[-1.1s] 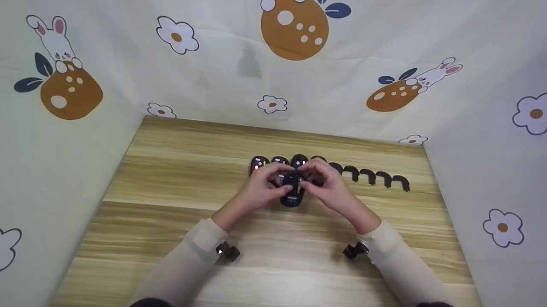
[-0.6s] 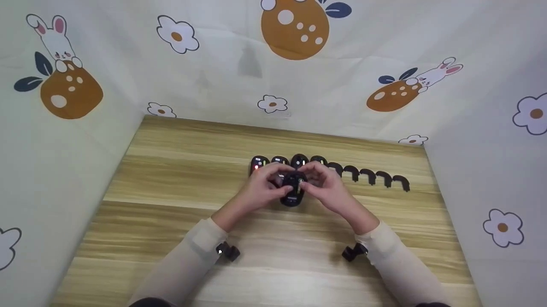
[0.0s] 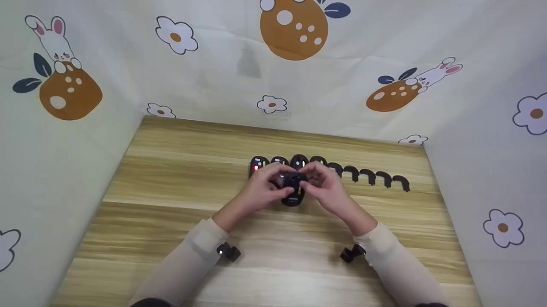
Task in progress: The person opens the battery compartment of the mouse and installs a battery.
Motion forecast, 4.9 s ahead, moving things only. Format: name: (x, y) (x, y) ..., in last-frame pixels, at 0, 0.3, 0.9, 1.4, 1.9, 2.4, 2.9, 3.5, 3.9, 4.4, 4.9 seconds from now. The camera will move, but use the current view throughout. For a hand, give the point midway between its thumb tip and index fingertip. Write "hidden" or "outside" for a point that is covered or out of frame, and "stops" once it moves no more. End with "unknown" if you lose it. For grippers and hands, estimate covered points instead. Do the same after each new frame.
black wireless mouse: (293, 188) (292, 189) (290, 183) (283, 178) (270, 173) (253, 167) (241, 165) (237, 167) stops
left hand: (291, 184) (290, 181) (284, 174) (277, 174) (262, 175) (244, 169) (233, 167) (229, 170) stops
right hand: (297, 181) (295, 179) (289, 187) (282, 181) (269, 176) (255, 169) (241, 167) (235, 171) stops

